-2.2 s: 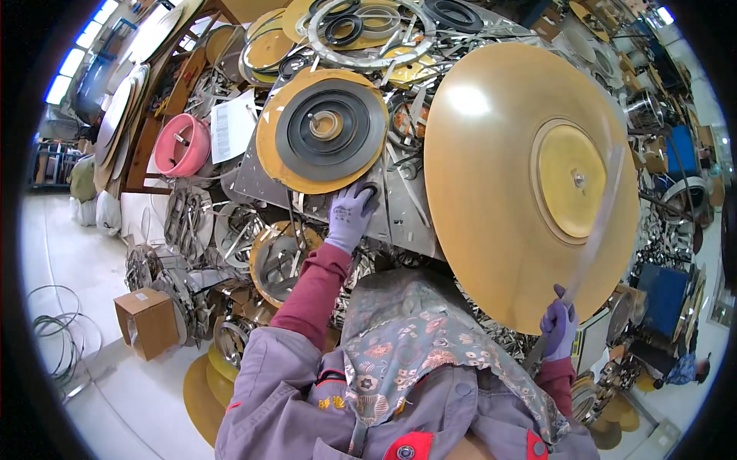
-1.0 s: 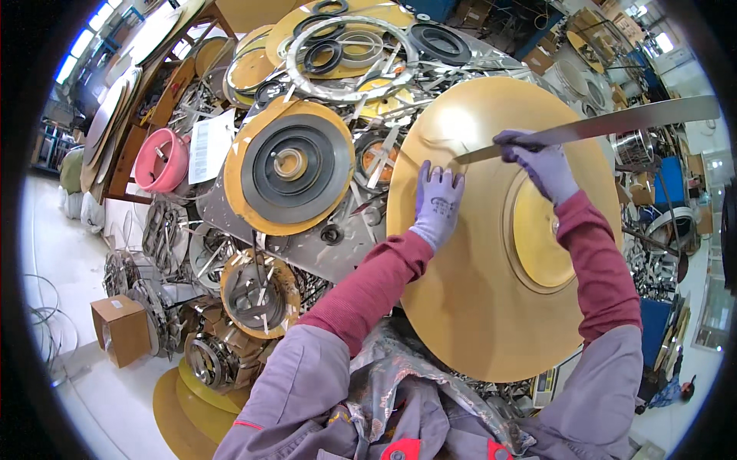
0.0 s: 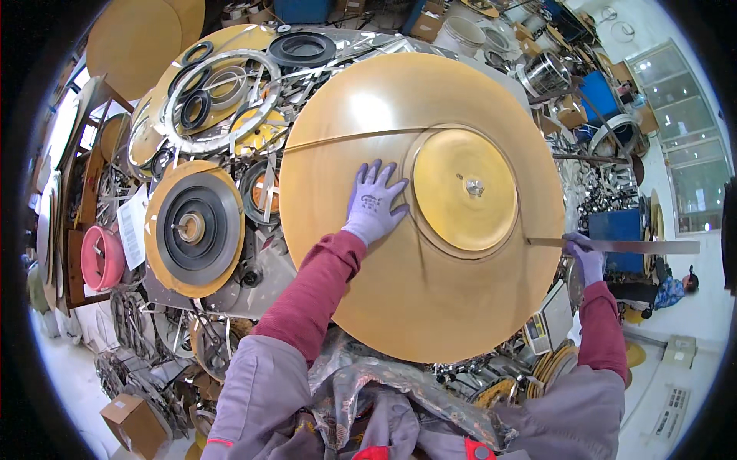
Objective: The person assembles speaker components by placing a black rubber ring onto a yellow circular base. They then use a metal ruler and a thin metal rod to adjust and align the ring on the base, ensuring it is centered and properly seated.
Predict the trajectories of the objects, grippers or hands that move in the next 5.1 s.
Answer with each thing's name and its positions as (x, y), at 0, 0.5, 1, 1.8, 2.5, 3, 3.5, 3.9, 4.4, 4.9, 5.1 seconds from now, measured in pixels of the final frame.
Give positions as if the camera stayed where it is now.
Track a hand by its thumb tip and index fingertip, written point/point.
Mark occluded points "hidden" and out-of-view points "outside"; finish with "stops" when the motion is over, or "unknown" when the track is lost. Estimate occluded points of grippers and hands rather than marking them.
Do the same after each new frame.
long metal ruler: (616, 246) (546, 162) (578, 108) (495, 246) (273, 227) (259, 245) (389, 238) (393, 229) (413, 221) (457, 182) (467, 176)
thin metal rod: (202, 322) (202, 322) (202, 322) (202, 322) (202, 322) (199, 313) (152, 325) (315, 313) (327, 288) (348, 214) (348, 214)
small coil of metal strip: (250, 277) (250, 277) (250, 277) (250, 277) (272, 291) (311, 333) (367, 278) (364, 263) (361, 237) (389, 172) (389, 173)
left hand: (404, 202)/(405, 180) (357, 177)/(360, 152) (363, 212)/(361, 184) (267, 308)/(257, 294) (286, 292)/(264, 280) (224, 332)/(198, 325) (186, 342)/(181, 337) (295, 361)/(293, 338) (304, 332)/(302, 315) (323, 262)/(319, 250) (320, 261)/(316, 247)
right hand: (569, 246)/(567, 238) (465, 201)/(453, 192) (535, 117)/(533, 117) (473, 294)/(473, 280) (304, 301)/(311, 283) (314, 331)/(315, 317) (371, 273)/(375, 270) (372, 250)/(376, 250) (407, 252)/(411, 235) (464, 236)/(470, 223) (468, 211)/(474, 203)

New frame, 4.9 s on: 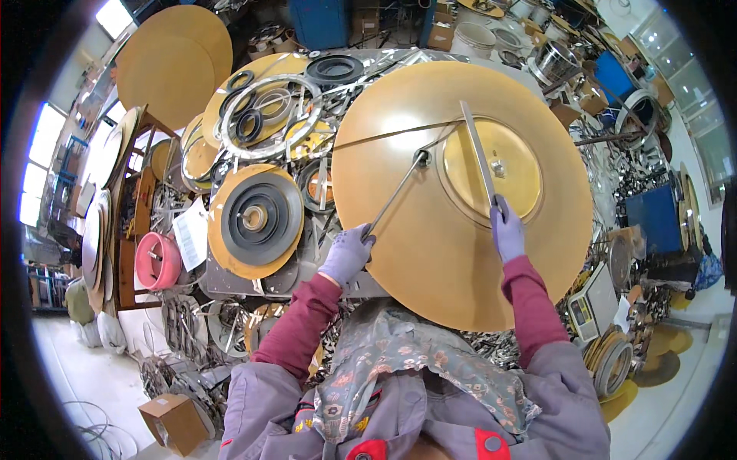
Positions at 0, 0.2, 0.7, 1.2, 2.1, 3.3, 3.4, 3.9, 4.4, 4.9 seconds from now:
long metal ruler: (483, 163) (492, 159) (504, 162) (469, 71) (285, 164) (590, 212) (574, 209) (503, 144) (488, 154) (500, 151)
thin metal rod: (393, 197) (393, 197) (391, 202) (411, 212) (414, 259) (396, 290) (401, 296) (421, 241) (401, 207) (356, 271)
small coil of metal strip: (423, 158) (423, 159) (423, 163) (441, 172) hidden (428, 254) (435, 259) (446, 197) (433, 164) (387, 223)
left hand: (374, 238)/(370, 231) (371, 238)/(367, 229) (367, 246)/(363, 237) (387, 251)/(383, 246) (400, 293)/(395, 285) (362, 327)/(360, 324) (367, 333)/(366, 328) (394, 281)/(389, 279) (376, 251)/(371, 251) (331, 322)/(329, 317)
right hand: (495, 209)/(500, 199) (497, 189)/(502, 183) (509, 200)/(514, 191) (497, 98)/(498, 77) (316, 150)/(308, 150) (606, 218)/(602, 212) (593, 215)/(588, 209) (513, 178)/(516, 168) (498, 187)/(503, 180) (512, 199)/(516, 186)

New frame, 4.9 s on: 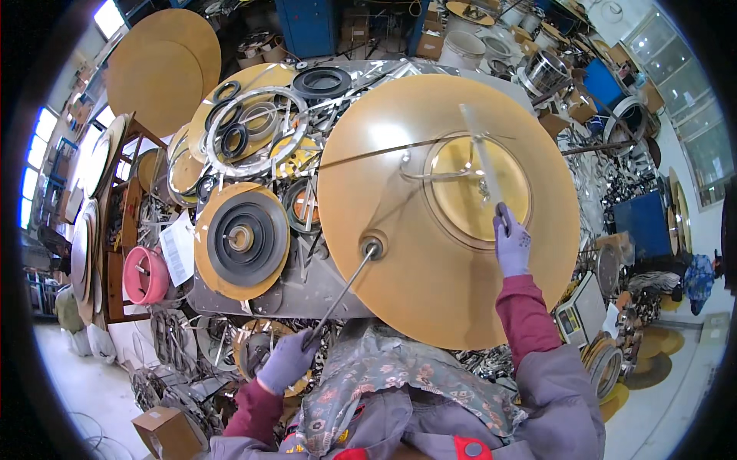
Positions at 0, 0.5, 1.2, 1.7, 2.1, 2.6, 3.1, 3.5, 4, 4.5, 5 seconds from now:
long metal ruler: (487, 170) (469, 184) (466, 171) (470, 173) stops
thin metal rod: (342, 294) (357, 326) (377, 225) (390, 207) (379, 194) (385, 216) (389, 238) (390, 250) (396, 252) (398, 257) (399, 258)
small coil of metal strip: (372, 246) (392, 288) (408, 185) (421, 171) (414, 161) (419, 182) (427, 203) (428, 213) (432, 216) stops
left hand: (319, 345)/(317, 339) (331, 372)/(332, 365) (354, 268)/(350, 269) (367, 248)/(359, 255) (356, 233)/(348, 238) (356, 257)/(348, 257) (356, 277)/(349, 278) (358, 288)/(352, 290) (363, 293)/(356, 292) stops
right hand: (498, 218)/(502, 205) (495, 244)/(496, 224) (479, 208)/(481, 197) (482, 210)/(484, 200) (483, 210)/(486, 198) (484, 212)/(486, 201) (485, 214)/(487, 204) (482, 214)/(485, 204) (483, 214)/(490, 201) stops

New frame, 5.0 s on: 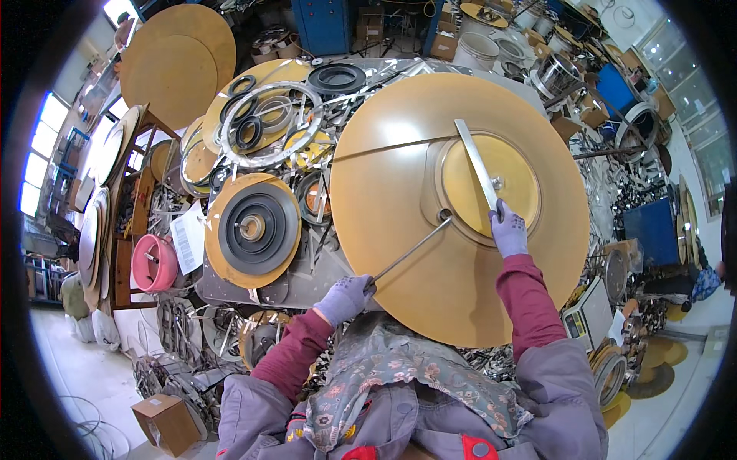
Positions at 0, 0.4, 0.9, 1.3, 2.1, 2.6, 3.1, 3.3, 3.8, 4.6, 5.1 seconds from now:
thin metal rod: (409, 252) (408, 254) (401, 259) (394, 274) (399, 321) (394, 315) (382, 269) (380, 258) (381, 265) (403, 254) (416, 243)
small coil of metal strip: (446, 215) (443, 218) (437, 222) (435, 238) (444, 290) (433, 277) (420, 211) (417, 196) hidden hidden hidden
left hand: (374, 289)/(368, 287) (373, 290)/(365, 289) (365, 294)/(362, 289) (355, 310)/(351, 304) (355, 352)/(353, 347) (351, 347)/(348, 341) (347, 311)/(343, 310) (348, 301)/(344, 302) (347, 309)/(341, 308) (375, 297)/(368, 297) (390, 286)/(383, 288)

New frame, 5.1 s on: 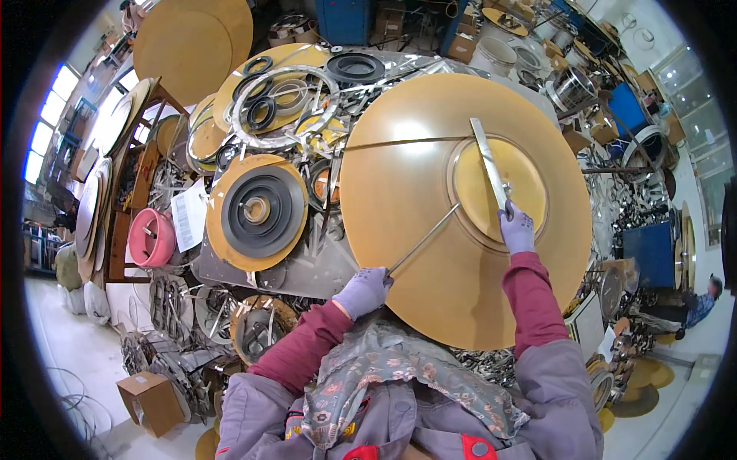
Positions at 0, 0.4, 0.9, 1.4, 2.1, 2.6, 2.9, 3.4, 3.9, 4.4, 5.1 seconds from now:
long metal ruler: (493, 174) (394, 210) (345, 260) (374, 230) (541, 217) (567, 232) (565, 256) hidden hidden hidden (549, 259)
thin metal rod: (421, 240) (359, 280) (317, 272) stops
dark coiled ring: (260, 332) (260, 332) (260, 332) (260, 332) (260, 332) (260, 332) (260, 332) (260, 332) (264, 340) (228, 376) (186, 359)
left hand: (391, 281)/(384, 282) (337, 335)/(333, 328) (323, 315)/(304, 299) (396, 283)/(380, 258) (455, 222)/(447, 192) (448, 227)/(435, 198) (435, 258)/(425, 228) (286, 374)/(285, 365) (282, 354)/(279, 348) (235, 384)/(238, 372) (170, 382)/(175, 354)
right hand: (500, 212)/(507, 203) (440, 258)/(437, 236) (400, 291)/(386, 271) (428, 270)/(417, 251) (541, 265)/(547, 254) (557, 266)/(565, 257) (555, 284)/(567, 278) (558, 270)/(566, 266) (498, 243)/(502, 227) (343, 345)/(322, 302) (279, 373)/(294, 388)

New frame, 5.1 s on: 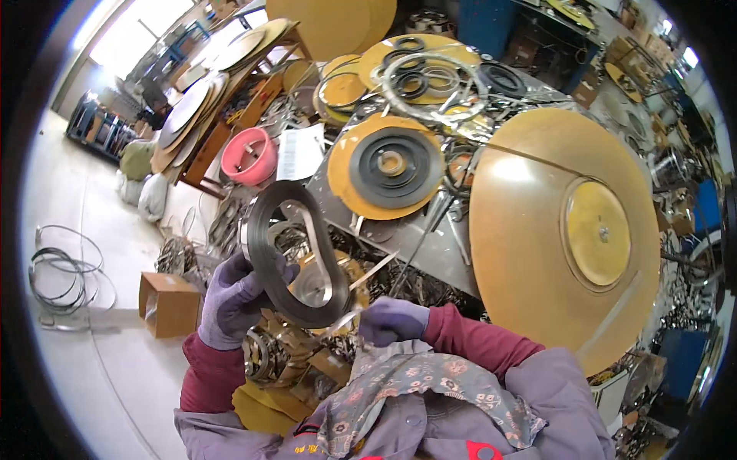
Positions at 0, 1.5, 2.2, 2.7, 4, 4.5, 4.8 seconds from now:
dark coiled ring: (296, 253) (517, 252) stops
white tape roll: hidden hidden hidden (375, 73) (384, 72) (413, 46) (539, 205)
left hand: (253, 272)/(269, 249) (498, 285)/(510, 276) (499, 288)/(511, 281) (359, 251)/(343, 229) (333, 194)/(313, 189) (321, 193)/(308, 186) (306, 197)/(286, 188)
right hand: (364, 317)/(368, 340) (526, 236)/(532, 220) (523, 294)/(525, 278) (501, 198)/(495, 185) (388, 83)/(388, 74) (439, 51)/(441, 39) (554, 253)/(560, 228)

